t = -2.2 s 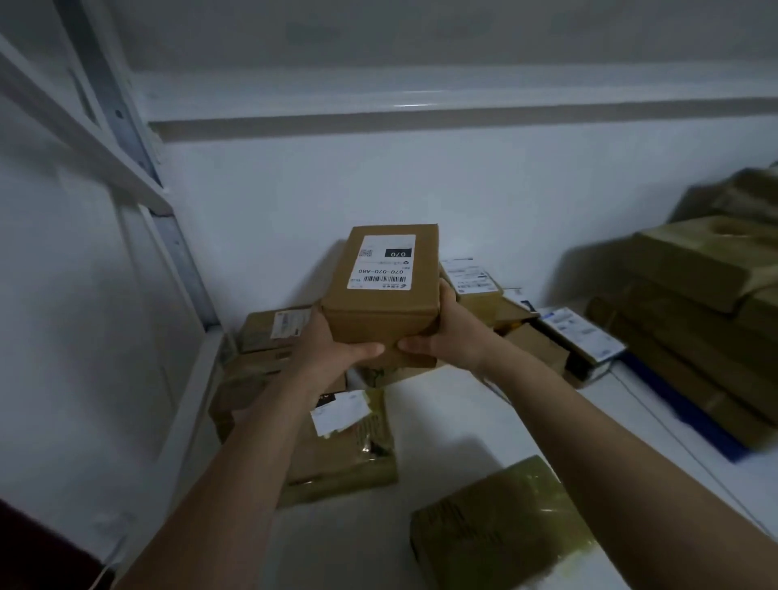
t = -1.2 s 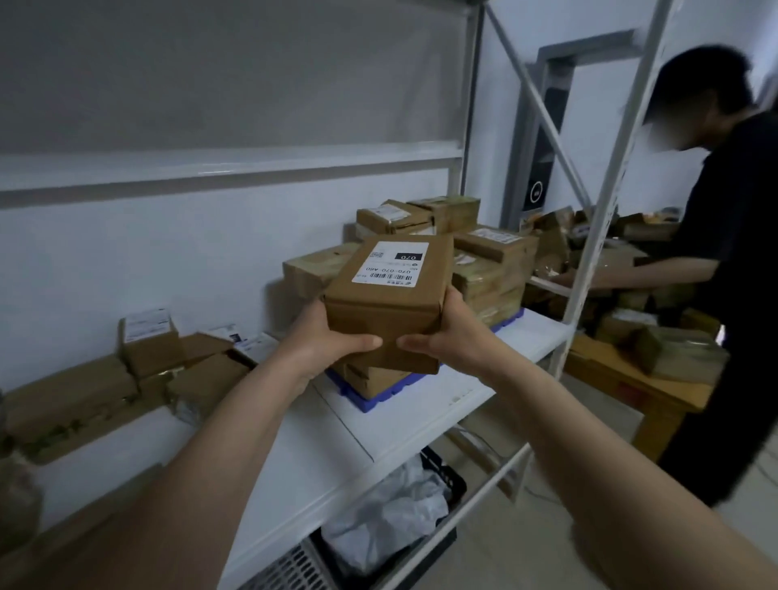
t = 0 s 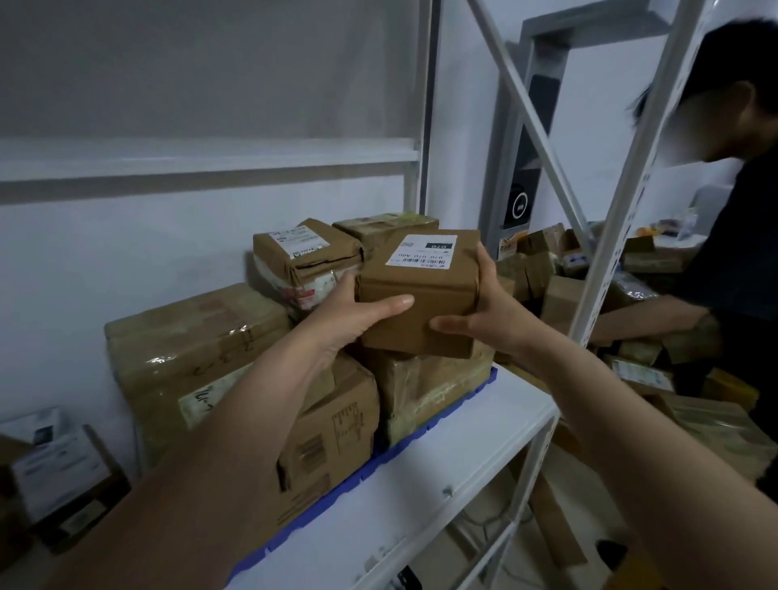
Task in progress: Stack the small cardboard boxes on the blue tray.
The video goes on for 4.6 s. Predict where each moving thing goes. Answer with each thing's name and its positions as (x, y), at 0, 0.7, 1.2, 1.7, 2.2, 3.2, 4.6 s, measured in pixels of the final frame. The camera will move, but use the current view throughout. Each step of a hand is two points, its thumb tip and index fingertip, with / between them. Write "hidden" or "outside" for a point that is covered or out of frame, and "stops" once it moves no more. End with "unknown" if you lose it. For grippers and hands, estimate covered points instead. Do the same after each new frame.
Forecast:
brown box with white 070 label: (422, 287) (406, 285) (392, 290) stops
left hand: (412, 295)/(380, 271) (435, 305)/(356, 276) (441, 308)/(359, 264) (444, 309)/(359, 267) (379, 329)/(346, 286) unknown
right hand: (427, 327)/(476, 240) (457, 317)/(441, 237) (450, 315)/(427, 244) (449, 316)/(426, 245) (402, 351)/(352, 282) unknown

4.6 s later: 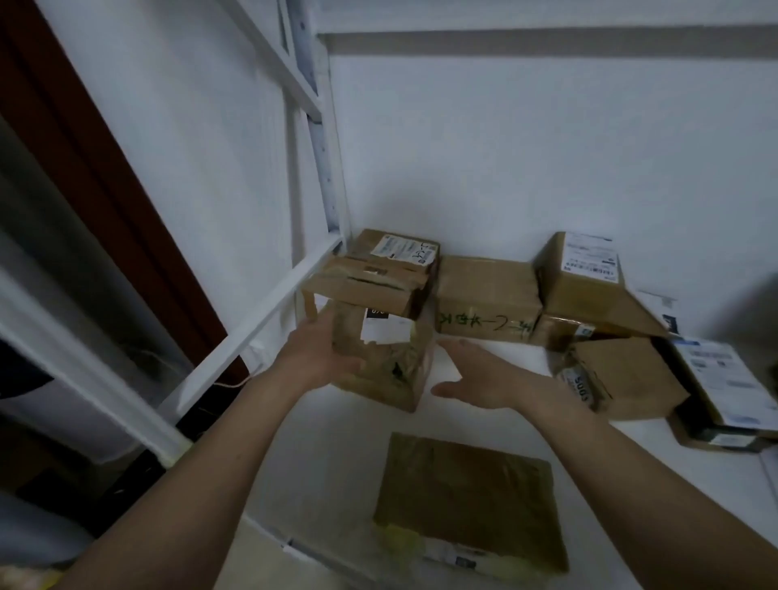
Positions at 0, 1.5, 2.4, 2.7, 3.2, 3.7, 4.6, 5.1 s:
tape-wrapped box with torn white label: (379, 353) (745, 438) hidden hidden hidden hidden hidden hidden
left hand: (372, 370)/(346, 312) (679, 457)/(679, 287) unknown
right hand: (425, 385)/(425, 335) outside unknown

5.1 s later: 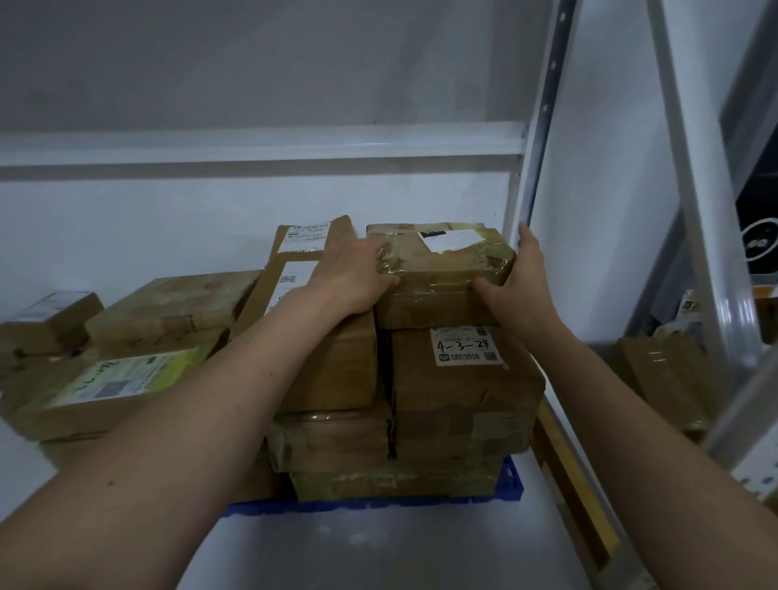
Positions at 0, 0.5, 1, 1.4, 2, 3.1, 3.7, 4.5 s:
tape-wrapped box with torn white label: (442, 275) (446, 246) stops
left hand: (399, 274)/(390, 234) (218, 281)/(231, 240) outside outside outside outside outside outside
right hand: (474, 282)/(521, 225) (262, 290)/(264, 232) outside outside outside outside outside outside

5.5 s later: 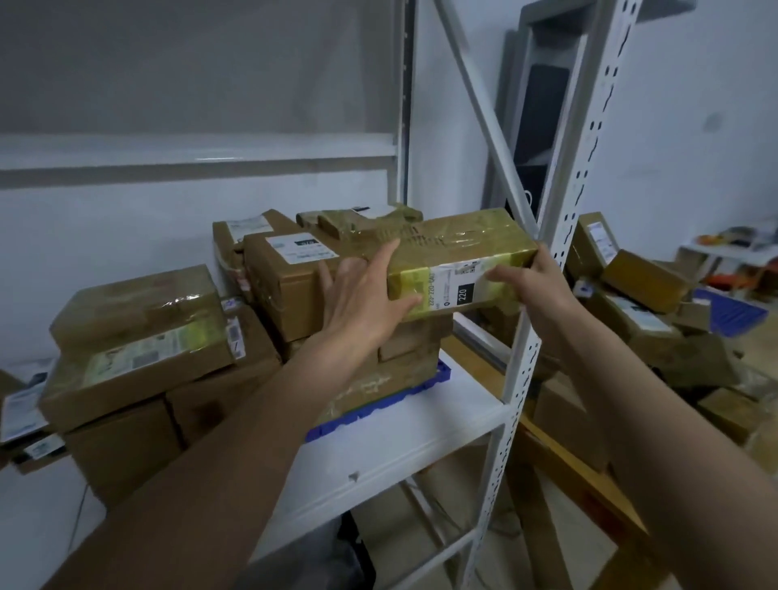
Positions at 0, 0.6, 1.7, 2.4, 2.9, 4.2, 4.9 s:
yellow-taped box with 220 label: (459, 262) (423, 245) (403, 251) (398, 245) stops
left hand: (422, 290)/(392, 229) (403, 250)/(376, 213) (406, 259)/(356, 221) (278, 263)/(253, 245) outside outside outside
right hand: (483, 275)/(504, 244) (444, 249)/(452, 232) (451, 219)/(430, 237) (318, 256)/(304, 217) (70, 412)/(45, 365) outside outside

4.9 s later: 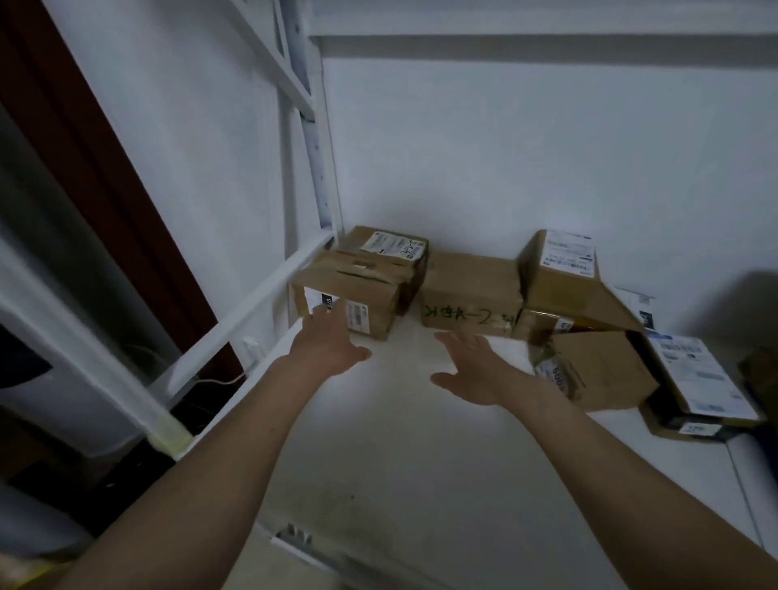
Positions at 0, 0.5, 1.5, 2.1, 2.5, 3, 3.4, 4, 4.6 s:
brown box with taped seam and side label: (349, 296) (350, 295) (505, 324) outside outside outside outside outside outside
left hand: (374, 351)/(344, 297) (346, 297)/(321, 287) (503, 328)/(471, 315) outside outside outside outside outside outside/(742, 308)
right hand: (429, 373)/(435, 329) (366, 283)/(390, 267) (528, 391)/(568, 358) outside outside outside outside outside outside

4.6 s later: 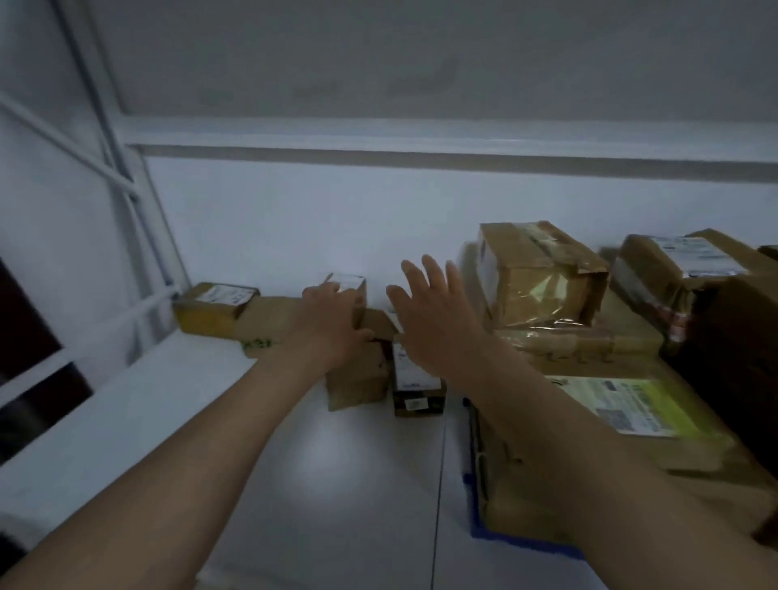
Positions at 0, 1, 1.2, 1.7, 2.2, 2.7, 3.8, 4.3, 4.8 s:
small amber-taped box with handwritten label: (216, 309) (216, 309) (216, 309) (216, 309) (216, 309) (221, 316) (189, 322) (204, 363) (279, 440)
left hand: (378, 325)/(359, 307) (106, 406)/(109, 372) (94, 406)/(101, 374) (117, 375)/(119, 353) (184, 340)/(176, 322) (205, 331)/(190, 322) (147, 350)/(167, 319) (137, 408)/(181, 357) (198, 511)/(261, 427)
right hand: (401, 320)/(389, 277) (131, 425)/(155, 370) (119, 429)/(146, 378) (140, 391)/(162, 353) (192, 314)/(217, 298) (206, 295)/(232, 284) (134, 323)/(189, 318) (122, 371)/(168, 355) (187, 506)/(236, 444)

